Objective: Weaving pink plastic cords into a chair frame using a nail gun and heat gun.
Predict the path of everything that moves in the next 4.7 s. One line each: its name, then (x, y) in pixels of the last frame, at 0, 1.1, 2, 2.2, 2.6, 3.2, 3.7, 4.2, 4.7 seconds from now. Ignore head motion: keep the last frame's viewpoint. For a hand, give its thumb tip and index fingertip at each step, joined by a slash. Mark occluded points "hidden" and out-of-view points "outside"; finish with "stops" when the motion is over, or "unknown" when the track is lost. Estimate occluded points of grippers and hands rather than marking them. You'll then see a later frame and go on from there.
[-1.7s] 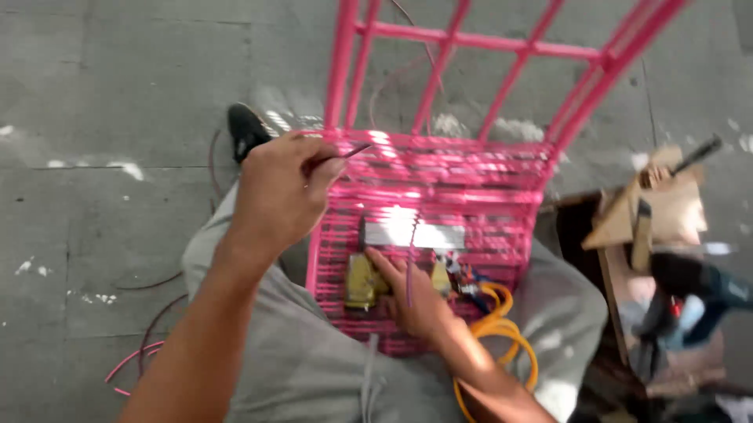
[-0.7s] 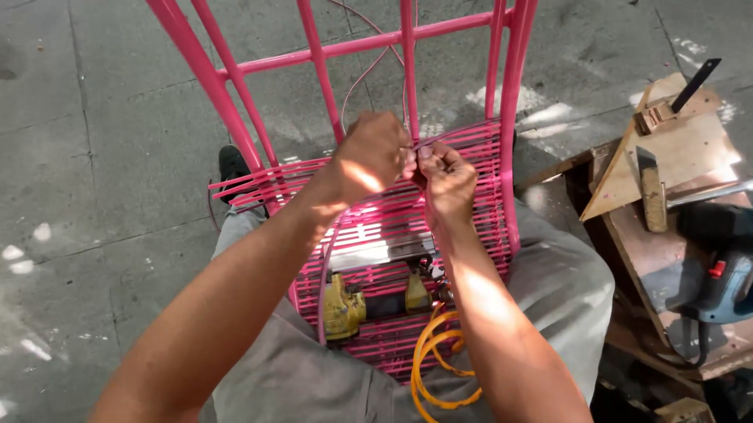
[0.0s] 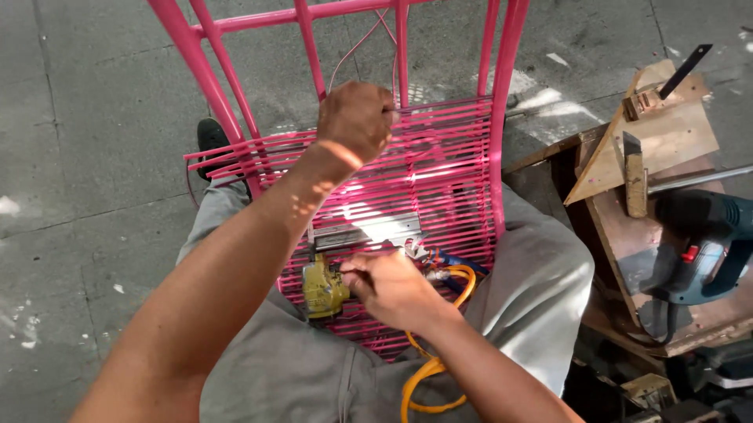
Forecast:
yellow pneumatic nail gun: (341, 276) (341, 276) (344, 288) (349, 299) (419, 213) (442, 213) (433, 205) (449, 208) (449, 204)
dark purple plastic cord: (394, 110) (399, 115) (397, 117) (400, 120) (401, 127) (405, 123) (403, 118) stops
left hand: (394, 120)/(392, 123) (389, 120)/(390, 117) (380, 118)/(383, 113) (384, 123)/(383, 112) (382, 123)/(380, 110) (386, 125)/(383, 106) (398, 127)/(383, 104) (391, 128)/(381, 113) (396, 130)/(389, 126)
right hand: (349, 275)/(345, 269) (410, 128)/(406, 138) (366, 307)/(335, 259) (370, 321)/(347, 264) (436, 251)/(430, 240) (438, 223)/(445, 221) (434, 217)/(435, 193) (432, 220)/(439, 219) (423, 223)/(427, 223)

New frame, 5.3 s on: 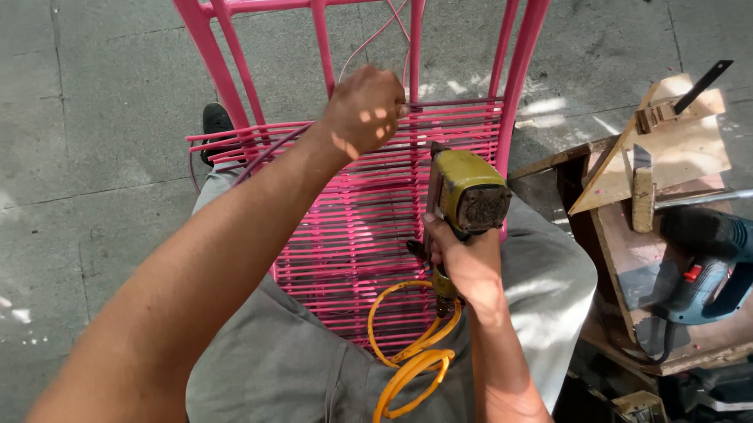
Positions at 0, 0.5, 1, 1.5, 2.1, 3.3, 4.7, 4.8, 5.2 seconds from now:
yellow pneumatic nail gun: (462, 202) (460, 201) (469, 178) (459, 168) (457, 168) (461, 227) (378, 178) stops
dark purple plastic cord: (407, 108) (406, 109) (331, 136) (343, 133) (344, 131) (357, 128) (342, 124) (344, 124) (353, 123)
left hand: (406, 108)/(392, 115) (403, 112)/(395, 110) (393, 114)/(396, 102) (410, 99)/(407, 99) (412, 102)/(408, 96) (341, 130)/(344, 125) (320, 122)/(323, 124) (321, 122)/(324, 123) (336, 126)/(327, 119)
right hand: (428, 217)/(431, 223) (426, 216)/(431, 225) (441, 203)/(440, 182) (434, 198)/(431, 173) (431, 196)/(431, 189) (431, 246)/(437, 246) (360, 210)/(361, 208) stops

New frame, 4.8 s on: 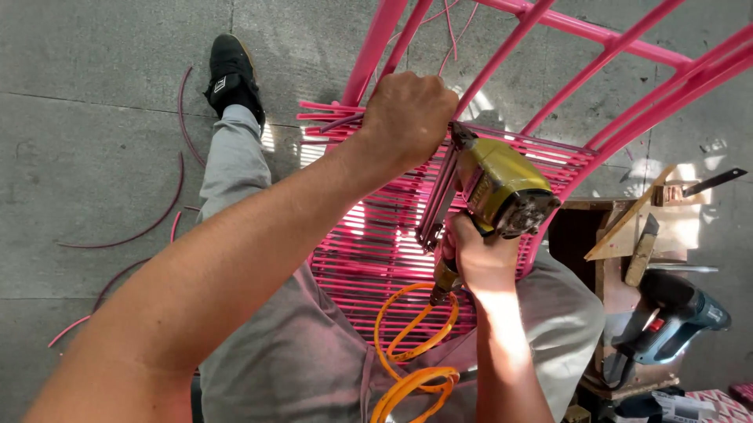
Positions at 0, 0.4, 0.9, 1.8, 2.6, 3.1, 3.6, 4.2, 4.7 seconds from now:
yellow pneumatic nail gun: (488, 192) (490, 191) (482, 188) (492, 260) (477, 261) (447, 236) (438, 180) (451, 236) (410, 254)
dark purple plastic cord: (461, 123) (462, 123) (461, 119) (430, 121) (437, 126) (434, 117) (445, 118) (458, 120) (454, 117)
left hand: (436, 112)/(435, 113) (444, 120)/(431, 107) (441, 106)/(430, 107) (401, 121)/(403, 119) (372, 105)/(371, 99) (354, 93)/(357, 79) (356, 99)/(357, 92) (370, 107)/(363, 103) (353, 109)/(351, 107)
right hand: (456, 216)/(458, 214) (457, 214)/(458, 216) (450, 211)/(455, 207) (455, 268)/(459, 278) (441, 271)/(447, 279) (415, 252)/(416, 268) (403, 200)/(410, 203) (418, 246)/(420, 259) (407, 282)/(421, 222)

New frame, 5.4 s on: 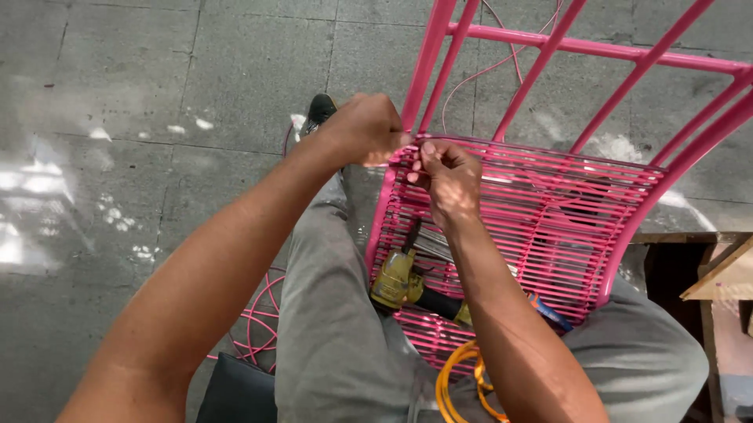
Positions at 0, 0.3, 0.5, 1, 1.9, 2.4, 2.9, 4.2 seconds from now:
yellow pneumatic nail gun: (414, 280) (414, 280) (414, 280) (414, 280) (416, 273) (460, 192) (438, 187) (425, 176)
dark purple plastic cord: (476, 141) (480, 141) (485, 142) (482, 143) (481, 134) (471, 138) (461, 137) (464, 127)
left hand: (405, 145)/(395, 147) (414, 148)/(404, 145) (418, 144)/(406, 146) (409, 134)/(390, 120) (395, 118)/(393, 110) (395, 121)/(394, 113) (391, 127)/(390, 112) (395, 113)/(392, 102)
right hand: (426, 147)/(420, 148) (432, 140)/(437, 142) (433, 135)/(450, 140) (440, 180)/(447, 177) (412, 308)/(426, 243) (428, 210)/(430, 214) (413, 207)/(414, 183) (400, 195)/(400, 204)

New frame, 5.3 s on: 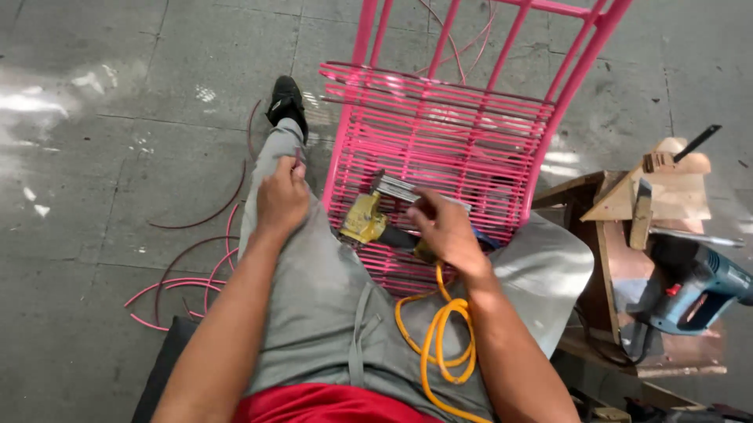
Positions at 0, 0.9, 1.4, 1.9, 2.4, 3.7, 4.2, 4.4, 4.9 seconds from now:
pair of pink plastic cords: hidden (227, 265) (223, 258) (227, 272) (237, 265) (201, 258) (155, 197) (186, 216) (328, 304)
left hand: (299, 165)/(295, 165) (221, 296)/(225, 295) (245, 280)/(241, 272) (254, 264)/(256, 264) (243, 270)/(240, 263) (229, 235)/(222, 230) (142, 219)/(149, 209) unknown
right hand: (410, 213)/(412, 189) (428, 234)/(425, 225) (443, 280)/(443, 273) (428, 300)/(429, 294) (379, 265)/(378, 257) unknown

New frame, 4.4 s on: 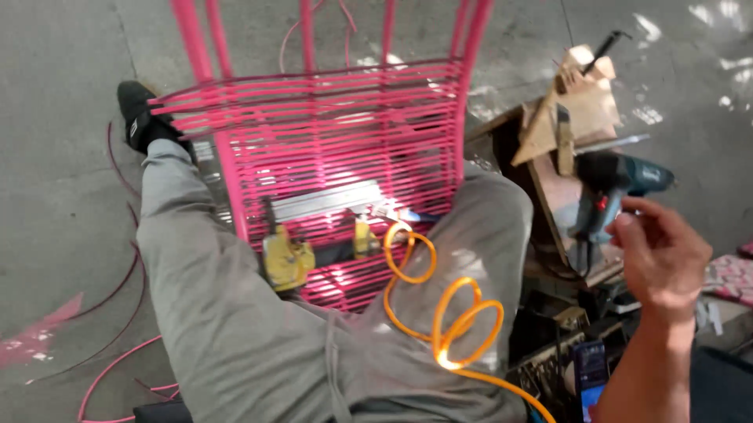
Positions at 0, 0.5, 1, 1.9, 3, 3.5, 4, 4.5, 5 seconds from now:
pair of pink plastic cords: (158, 322) (360, 400) (405, 383) (419, 323) (432, 223) (436, 225) (440, 217) (444, 217) (393, 139)
wooden-handled knife: (564, 141) (564, 141) (564, 141) (564, 141) (583, 189) (560, 189) (571, 171) (557, 187) (506, 211)
right hand: (619, 221)/(619, 209) (596, 256)/(591, 240) (479, 294)/(462, 282) (544, 217)/(539, 229) (573, 187)/(584, 177) (557, 193)/(559, 194) (562, 175)/(572, 165) (541, 190)/(535, 191) (492, 207)/(490, 213)

